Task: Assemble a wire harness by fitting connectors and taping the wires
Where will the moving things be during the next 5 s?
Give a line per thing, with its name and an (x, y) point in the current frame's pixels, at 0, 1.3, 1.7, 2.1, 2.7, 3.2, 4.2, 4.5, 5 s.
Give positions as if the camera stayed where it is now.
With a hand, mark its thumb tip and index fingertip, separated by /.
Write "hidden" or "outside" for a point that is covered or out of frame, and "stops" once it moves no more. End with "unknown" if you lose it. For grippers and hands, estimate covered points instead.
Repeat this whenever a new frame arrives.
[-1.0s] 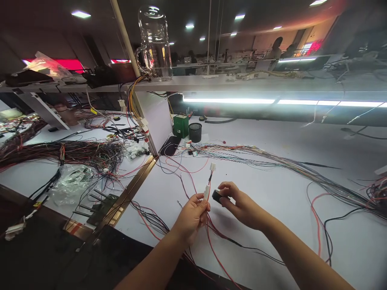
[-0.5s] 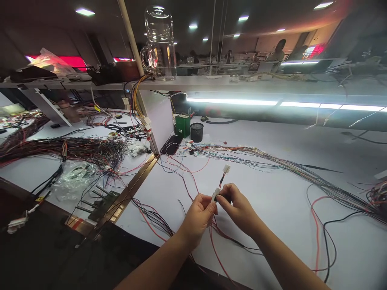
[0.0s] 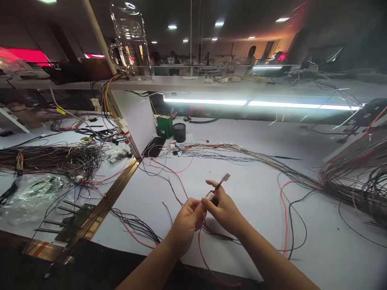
black tape roll: (215, 201) hidden hidden (207, 194) (226, 188) (226, 188) (211, 194) (199, 196) (197, 197)
red and black wire harness with white connector: (201, 217) (199, 217) (187, 202) (187, 207) (184, 200) (190, 201) (193, 206) (195, 209) (195, 213)
left hand: (202, 202)/(202, 207) (203, 201)/(203, 204) (189, 182)/(189, 196) (190, 198)/(186, 199) (184, 194)/(180, 187) (186, 193)/(184, 187) (188, 197)/(190, 196) (191, 205)/(191, 191) (191, 205)/(190, 203)
right hand: (205, 200)/(207, 182) (205, 201)/(210, 212) (176, 238)/(178, 250) (212, 195)/(202, 184) (189, 208)/(184, 211) (198, 218)/(189, 213) (219, 198)/(211, 188) (200, 202)/(193, 190) (196, 201)/(191, 189)

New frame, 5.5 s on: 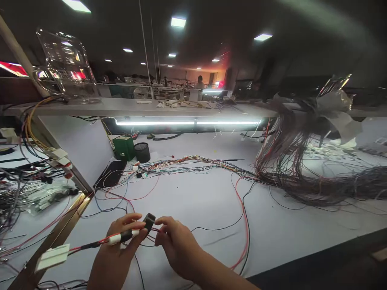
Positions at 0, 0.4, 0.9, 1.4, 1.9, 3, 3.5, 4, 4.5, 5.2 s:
black tape roll: (149, 222) (149, 250) (167, 232) (157, 254) (168, 245) (178, 230) (159, 243) (169, 244) (173, 238) (171, 239)
red and black wire harness with white connector: (152, 232) (158, 235) (162, 242) (162, 233) (168, 234) (164, 241) (158, 242) (159, 233) (167, 239) (164, 232)
left hand: (146, 232)/(142, 228) (151, 230)/(148, 225) (155, 237)/(149, 234) (157, 227)/(153, 226) (160, 232)/(160, 230) (157, 231)/(168, 229) (163, 218)/(169, 213) (164, 211)/(169, 217) (169, 228)/(179, 225) (163, 214)/(168, 215)
right hand: (161, 239)/(153, 228) (164, 248)/(151, 229) (170, 234)/(166, 226) (165, 250)/(154, 248) (170, 242)/(166, 222) (182, 233)/(174, 224) (172, 243)/(166, 228) (177, 241)/(167, 228) (175, 234)/(171, 224) (176, 241)/(174, 230)

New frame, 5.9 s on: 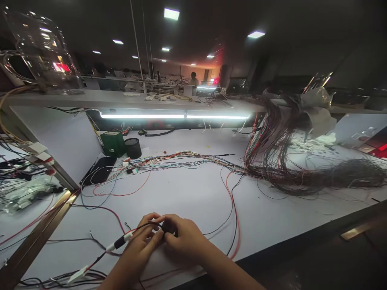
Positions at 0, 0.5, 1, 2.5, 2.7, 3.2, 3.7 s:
black tape roll: (169, 228) (171, 236) (168, 233) hidden hidden (202, 197) (202, 197)
red and black wire harness with white connector: (158, 228) (163, 222) (155, 222) (167, 234) (165, 231) (159, 235) (169, 228)
left hand: (161, 231)/(165, 221) (167, 227)/(166, 232) (161, 217)/(163, 220) (169, 225)/(158, 230) (166, 220)/(161, 226) (166, 225)/(168, 234) (171, 234)/(173, 236)
right hand: (169, 237)/(159, 222) (170, 247)/(161, 216) (171, 237)/(165, 220) (183, 222)/(180, 229) (198, 200)/(186, 199) (167, 244)/(155, 228) (168, 235)/(166, 222)

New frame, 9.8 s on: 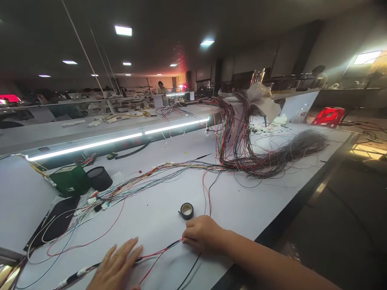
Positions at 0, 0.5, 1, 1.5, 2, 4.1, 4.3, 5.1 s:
red and black wire harness with white connector: (158, 253) (157, 265) (160, 270) outside outside outside outside (141, 289)
left hand: (136, 288)/(144, 252) outside/(120, 271) outside/(146, 280) outside outside outside outside outside
right hand: (186, 241)/(187, 240) (195, 242)/(191, 243) (182, 247)/(176, 239) (148, 271)/(137, 265) (147, 256)/(139, 246) unknown

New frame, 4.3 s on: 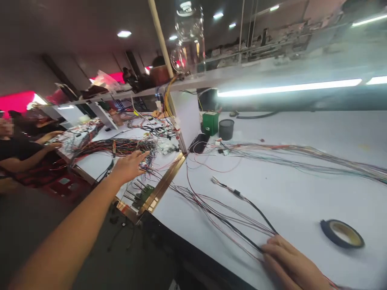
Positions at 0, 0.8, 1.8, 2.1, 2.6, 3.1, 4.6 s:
red and black wire harness with white connector: (242, 230) (255, 232) (250, 229) (250, 231) (262, 237) (261, 237) (255, 247)
left hand: (144, 170)/(149, 153) (245, 247)/(246, 248) (186, 195)/(185, 196) (168, 178)/(170, 176) (240, 241)/(246, 226) (244, 240)/(250, 237) (246, 229)/(249, 234)
right hand: (268, 257)/(259, 254) (268, 258)/(257, 252) (264, 256)/(263, 260) (264, 257)/(264, 261) (268, 253)/(269, 261) (265, 255)/(257, 245) (263, 265)/(253, 252)

